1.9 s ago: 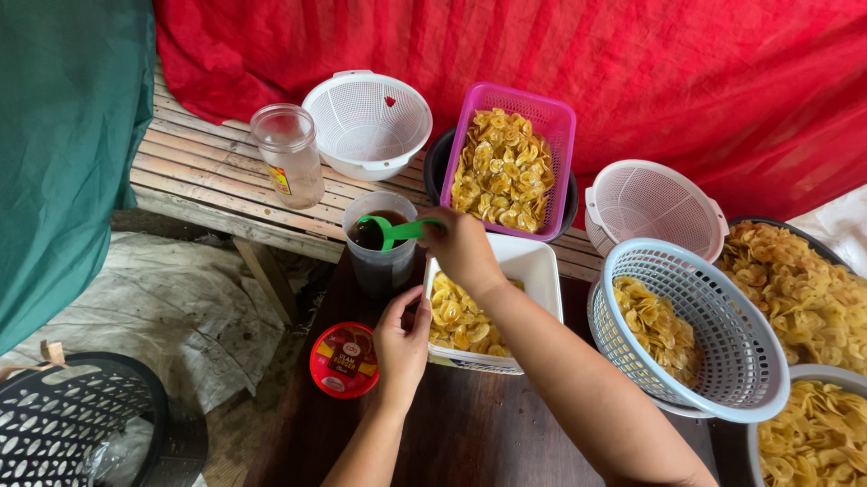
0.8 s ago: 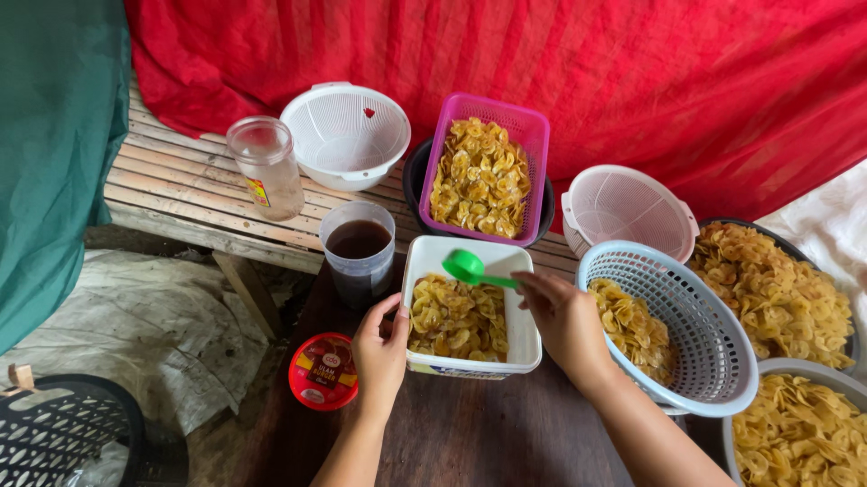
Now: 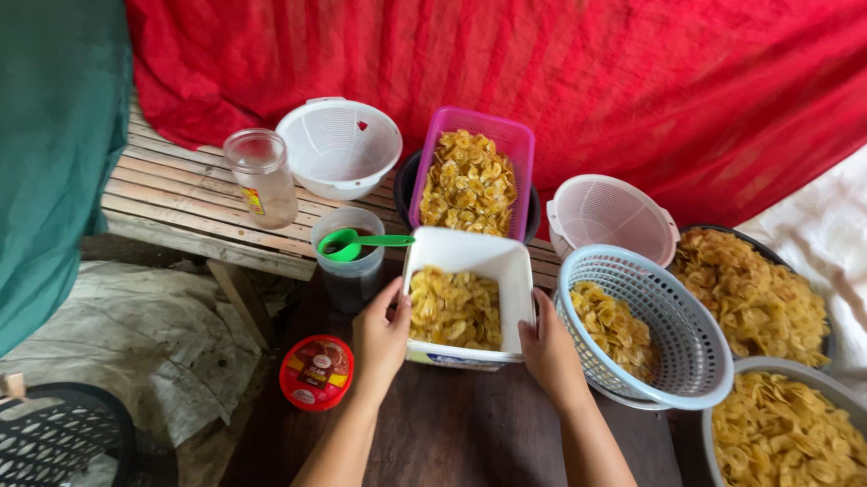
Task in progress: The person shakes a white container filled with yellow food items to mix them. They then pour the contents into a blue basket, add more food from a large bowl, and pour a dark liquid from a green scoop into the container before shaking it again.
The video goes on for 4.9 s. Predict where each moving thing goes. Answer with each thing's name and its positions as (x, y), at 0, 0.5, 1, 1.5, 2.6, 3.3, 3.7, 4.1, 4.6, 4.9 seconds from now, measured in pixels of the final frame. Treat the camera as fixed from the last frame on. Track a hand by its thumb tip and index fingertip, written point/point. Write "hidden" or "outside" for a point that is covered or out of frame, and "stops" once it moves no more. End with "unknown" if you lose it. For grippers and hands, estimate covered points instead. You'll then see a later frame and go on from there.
white square plastic container: (467, 298) (510, 264) (484, 266) (486, 284) (481, 287) (474, 283) (484, 265) (478, 281) (477, 270) (474, 277)
left hand: (409, 297)/(401, 278) (442, 279)/(434, 251) (418, 280)/(408, 249) (428, 292)/(414, 242) (421, 291)/(416, 267) (419, 288)/(425, 276) (418, 285)/(417, 262) (422, 288)/(422, 276) (411, 290)/(407, 267) (414, 296)/(417, 274)
right hand: (520, 323)/(536, 289) (566, 310)/(582, 273) (540, 313)/(555, 273) (546, 320)/(558, 281) (539, 321)/(550, 283) stops

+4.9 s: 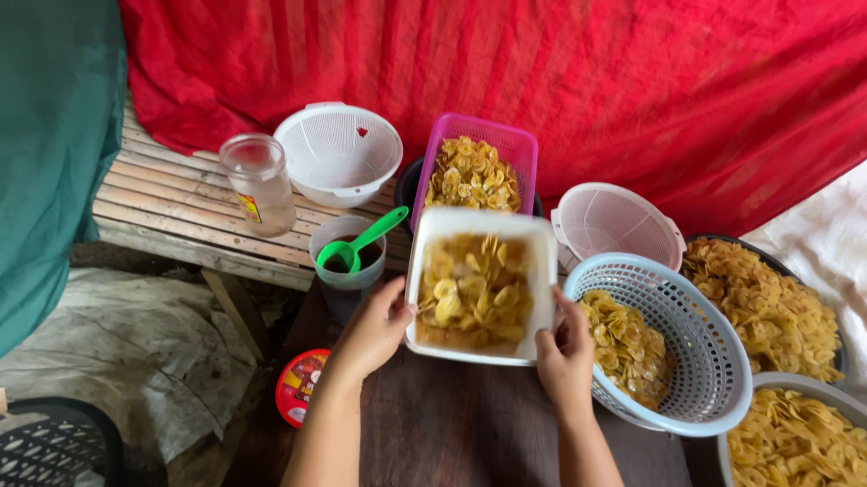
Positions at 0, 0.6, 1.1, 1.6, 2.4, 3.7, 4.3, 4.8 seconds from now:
white square plastic container: (480, 287) (478, 305) (477, 292) (484, 285) (483, 285) (481, 297) (488, 284) (486, 290)

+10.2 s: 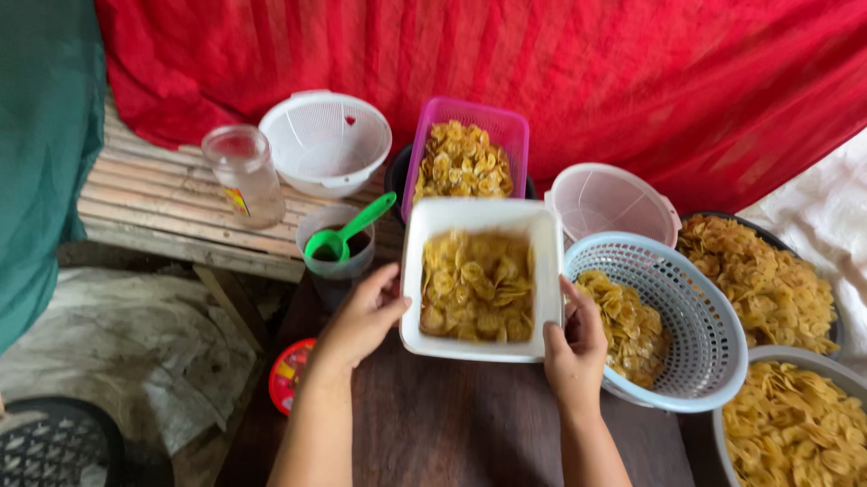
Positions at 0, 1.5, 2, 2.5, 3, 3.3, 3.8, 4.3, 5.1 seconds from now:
white square plastic container: (482, 280) (475, 297) (473, 279) (481, 279) (483, 279) (483, 276) (479, 283) (478, 295) (477, 300)
left hand: (411, 298)/(409, 269) (416, 301)/(425, 281) (409, 299)/(414, 267) (411, 299)/(412, 269) (413, 301)/(414, 269) (406, 300)/(405, 268) (408, 300)/(412, 267) (416, 301)/(420, 274) (417, 303)/(423, 286)

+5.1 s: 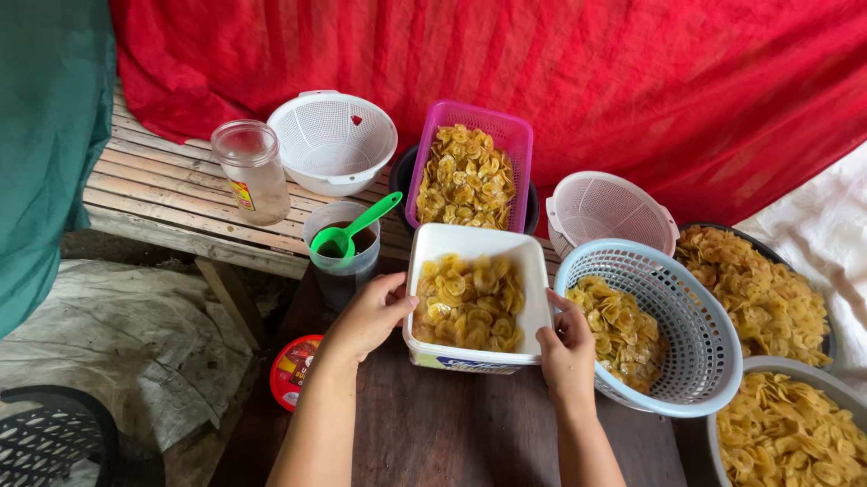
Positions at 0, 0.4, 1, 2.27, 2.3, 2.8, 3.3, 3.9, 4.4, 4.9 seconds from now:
white square plastic container: (478, 298) (483, 275) (482, 273) (484, 284) (486, 278) (479, 292) (478, 289) (477, 298) (475, 282) (487, 277)
left hand: (419, 299)/(426, 283) (410, 296)/(415, 272) (415, 298)/(420, 273) (416, 298)/(418, 270) (416, 297)/(417, 266) (420, 302)/(422, 278) (421, 301)/(426, 285) (415, 302)/(420, 286) (412, 292)/(421, 276) (412, 296)/(417, 273)

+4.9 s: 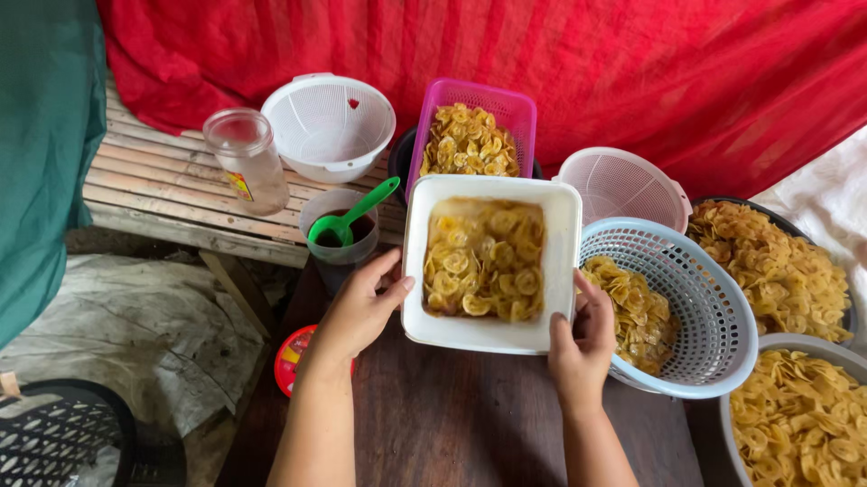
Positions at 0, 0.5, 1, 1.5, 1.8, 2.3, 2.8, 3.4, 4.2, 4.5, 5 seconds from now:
white square plastic container: (490, 264) (485, 267) (475, 288) (475, 286) (480, 293) (472, 281) (488, 264) (478, 276) (484, 266) (480, 267) (493, 265)
left hand: (413, 285)/(417, 261) (415, 277)/(420, 254) (414, 280)/(419, 272) (416, 284)/(419, 276) (418, 287)/(423, 283) (412, 282)/(418, 272) (413, 286)/(418, 263) (415, 287)/(422, 272) (413, 283)/(414, 257) stops
right hand: (554, 316)/(568, 275) (552, 314)/(564, 272) (541, 318)/(547, 277) (546, 323)/(554, 281) (550, 317)/(554, 277) (545, 320)/(553, 279) (554, 318)/(567, 277) (550, 323)/(561, 279) (552, 318)/(566, 276) (552, 318)/(566, 275) (556, 319)/(573, 277)

